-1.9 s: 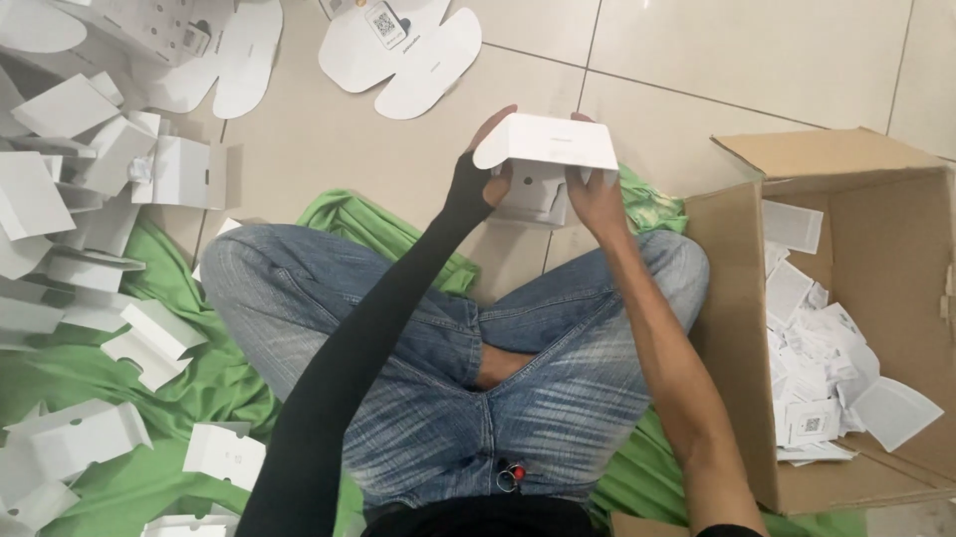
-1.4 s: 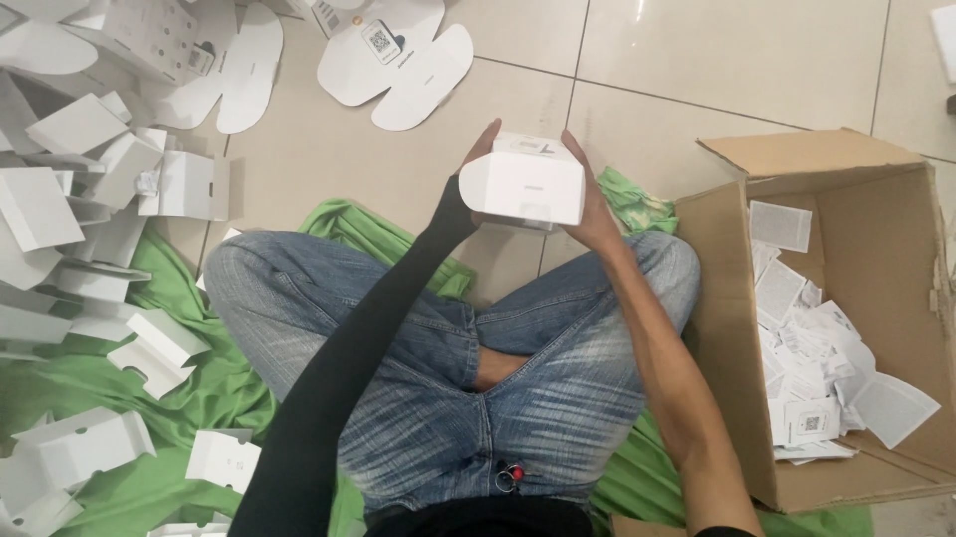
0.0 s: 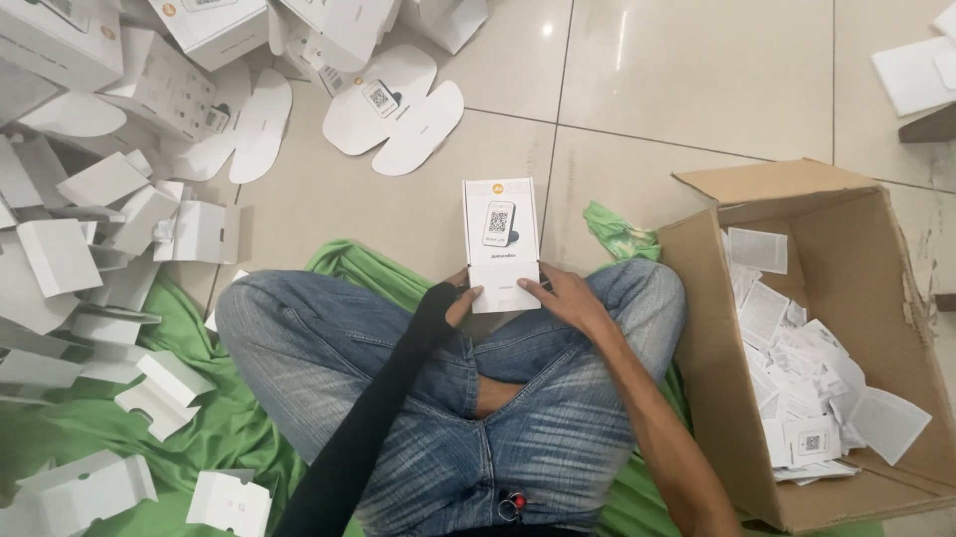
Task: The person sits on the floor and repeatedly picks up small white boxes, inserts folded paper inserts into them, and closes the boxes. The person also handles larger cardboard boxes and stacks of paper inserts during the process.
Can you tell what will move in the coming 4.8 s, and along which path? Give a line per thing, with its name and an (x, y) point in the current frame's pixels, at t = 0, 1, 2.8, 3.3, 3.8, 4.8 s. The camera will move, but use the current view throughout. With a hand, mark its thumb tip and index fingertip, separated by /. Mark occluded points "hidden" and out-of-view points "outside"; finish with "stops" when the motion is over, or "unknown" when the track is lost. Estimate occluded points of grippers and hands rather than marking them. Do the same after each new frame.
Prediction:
white product box with QR picture: (347, 22) (347, 22) (347, 22) (347, 22) outside (497, 205)
white product box with barcode: hidden hidden outside outside outside (131, 54)
left hand: (477, 288)/(470, 265) (483, 253)/(470, 196) (167, 195)/(118, 157) outside outside (424, 247)/(407, 205)
right hand: (522, 281)/(532, 268) (525, 254)/(540, 216) (280, 213)/(262, 179) (114, 75)/(120, 34) outside (515, 199)/(527, 195)

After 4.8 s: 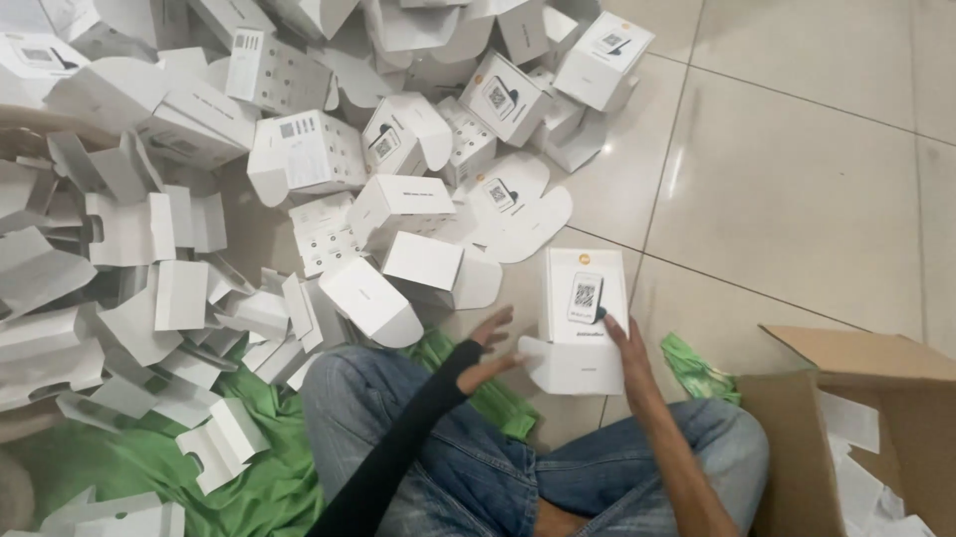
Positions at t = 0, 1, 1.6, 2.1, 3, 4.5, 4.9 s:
white product box with QR picture: (583, 318) (567, 321) (562, 332) stops
small stack of paper leaflets: hidden hidden hidden hidden (877, 414) (860, 394) (872, 427)
left hand: (522, 357)/(504, 308) (534, 254)/(520, 211) (603, 383)/(584, 327) (866, 475)/(911, 461) (876, 398)/(863, 390) (849, 379)/(865, 372) (848, 417)/(852, 399)
right hand: (612, 323)/(615, 314) (585, 379)/(598, 347) (759, 450)/(773, 421) (818, 516)/(869, 484) (741, 428)/(763, 408) (831, 438)/(829, 434) (862, 463)/(875, 436)

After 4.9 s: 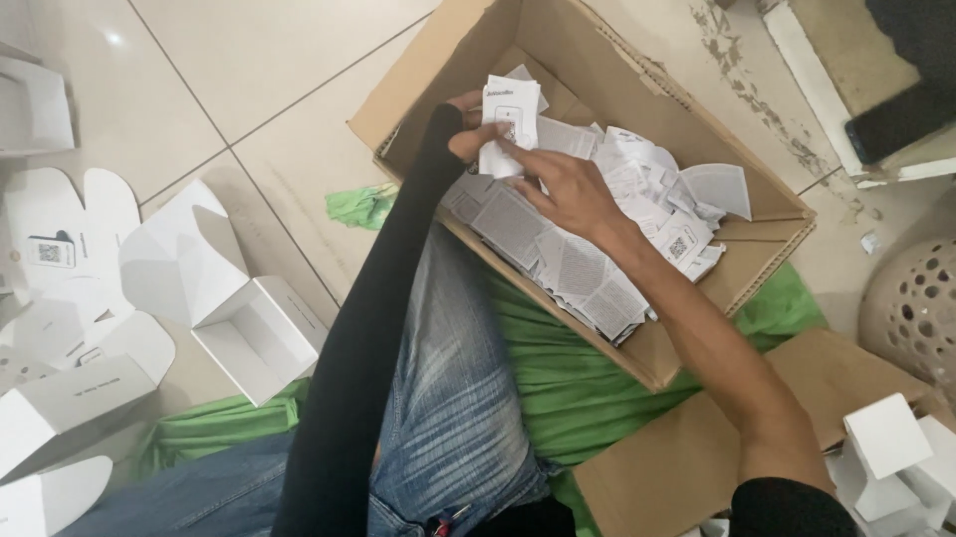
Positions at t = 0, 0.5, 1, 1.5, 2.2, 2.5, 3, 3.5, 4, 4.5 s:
small stack of paper leaflets: (508, 125) (491, 115) (501, 112) (521, 152) (323, 328) (338, 319) (312, 331) (280, 346) stops
folded white insert with slot: outside outside outside outside outside outside outside outside outside (174, 532)
left hand: (504, 126)/(502, 101) (479, 105)/(481, 92) (486, 100)/(496, 92) (518, 152)/(512, 112) (308, 338)/(302, 318) (326, 315)/(323, 303) (175, 491)/(122, 465) outside outside outside
right hand: (518, 170)/(507, 136) (570, 205)/(554, 180) (475, 220)/(472, 207) (545, 160)/(543, 119) (322, 349)/(301, 302) (320, 368)/(273, 352) (134, 471)/(104, 470) outside outside (80, 527)/(44, 536)

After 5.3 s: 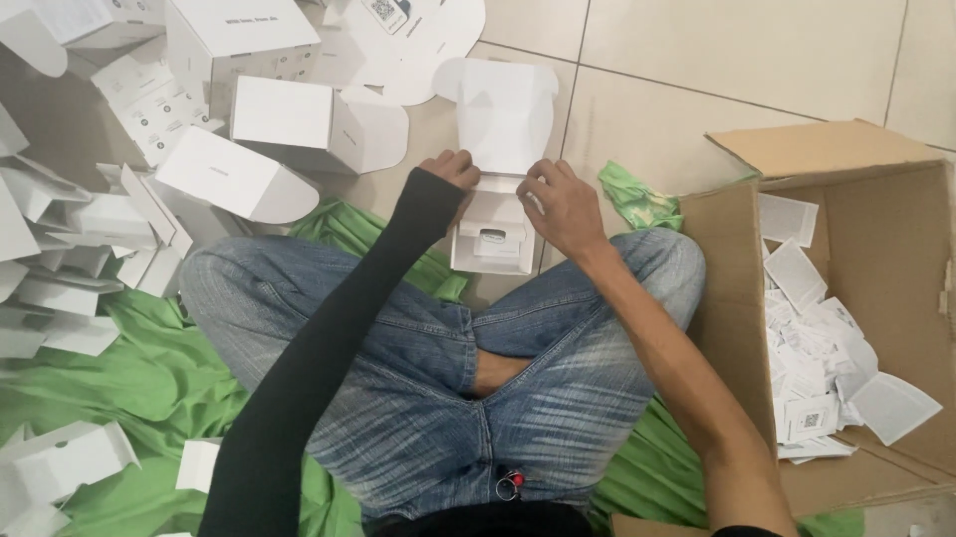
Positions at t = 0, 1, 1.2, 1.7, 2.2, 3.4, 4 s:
folded white insert with slot: (494, 212) (478, 185) (478, 185) (478, 185) (478, 185) hidden hidden
folded white insert with round holes: (199, 464) (199, 464) (199, 453) (201, 456) (355, 324) (516, 193) (516, 200)
left hand: (470, 194)/(471, 181) outside/(20, 525) (161, 502)/(117, 484) (158, 512)/(130, 439) (305, 356)/(293, 285) (475, 197)/(479, 139) (487, 194)/(463, 138)
right hand: (525, 202)/(522, 192) (106, 444)/(68, 433) (203, 455)/(157, 422) (177, 441)/(149, 422) (416, 367)/(385, 253) (559, 215)/(565, 151) (549, 199)/(591, 147)

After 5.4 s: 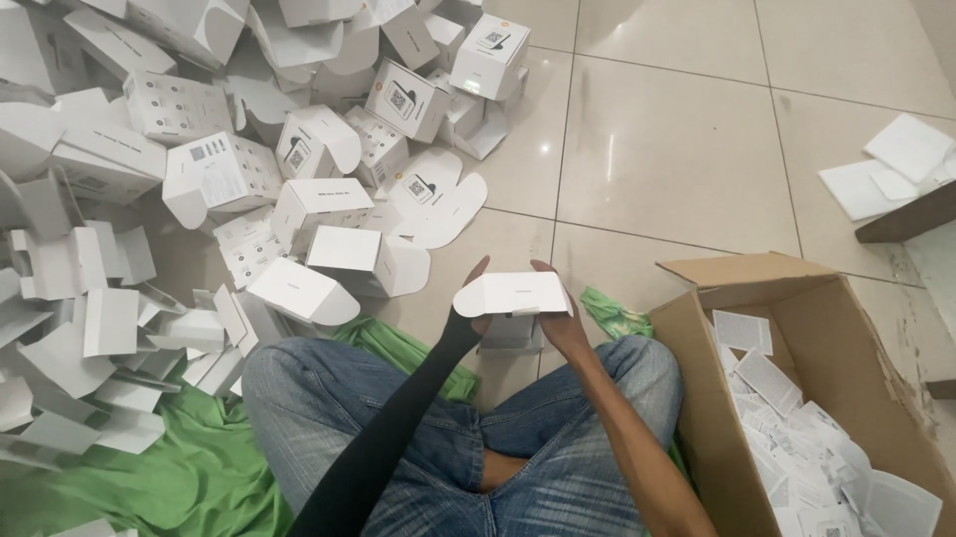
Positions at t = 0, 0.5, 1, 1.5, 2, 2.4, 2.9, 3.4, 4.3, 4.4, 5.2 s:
white product box with QR picture: (511, 309) (510, 310) (510, 310) (509, 312) (506, 332) (501, 314) (497, 328) stops
left hand: (501, 295)/(483, 255) (496, 298)/(484, 255) (496, 296)/(480, 260) (503, 308)/(482, 261) (488, 315)/(477, 294) (481, 336)/(457, 306) (476, 364)/(465, 346) (482, 373)/(471, 355) (480, 360)/(464, 353) (478, 358)/(465, 349) (498, 354)/(474, 311)
right hand: (532, 293)/(533, 263) (529, 303)/(532, 270) (528, 304)/(530, 273) (523, 313)/(533, 271) (524, 320)/(543, 282) (524, 337)/(537, 311) (518, 354)/(533, 331) (516, 356)/(531, 341) (511, 362)/(529, 366) (511, 363)/(530, 365) (511, 363)/(532, 315)

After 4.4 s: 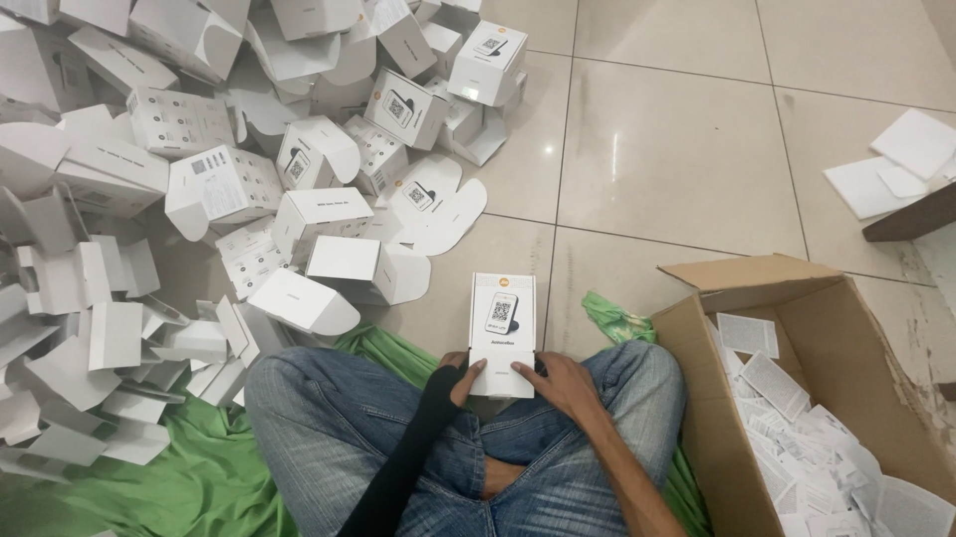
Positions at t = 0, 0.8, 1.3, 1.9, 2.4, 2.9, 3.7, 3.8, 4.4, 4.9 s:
white product box with QR picture: (502, 334) (503, 332) (506, 307) (516, 337) (549, 272) hidden hidden hidden hidden hidden
white product box with QR picture: (302, 303) (302, 303) (302, 303) (302, 303) (302, 303) (302, 303) (292, 300) (300, 293) (504, 343) (501, 323)
left hand: (482, 361)/(469, 352) (502, 358)/(478, 314) (494, 306)/(475, 278) (477, 368)/(482, 323) (513, 339)/(509, 327) (478, 351)/(476, 298) (295, 313)/(251, 282) (288, 305)/(260, 276) (482, 391)/(480, 331) (461, 276)/(457, 281)
right hand: (515, 367)/(534, 369) (515, 366)/(537, 318) (527, 310)/(543, 284) (534, 384)/(542, 371) (515, 357)/(522, 307) (525, 340)/(530, 307) (322, 341)/(344, 282) (329, 343)/(353, 279) (519, 384)/(535, 318) (519, 368)/(538, 329)

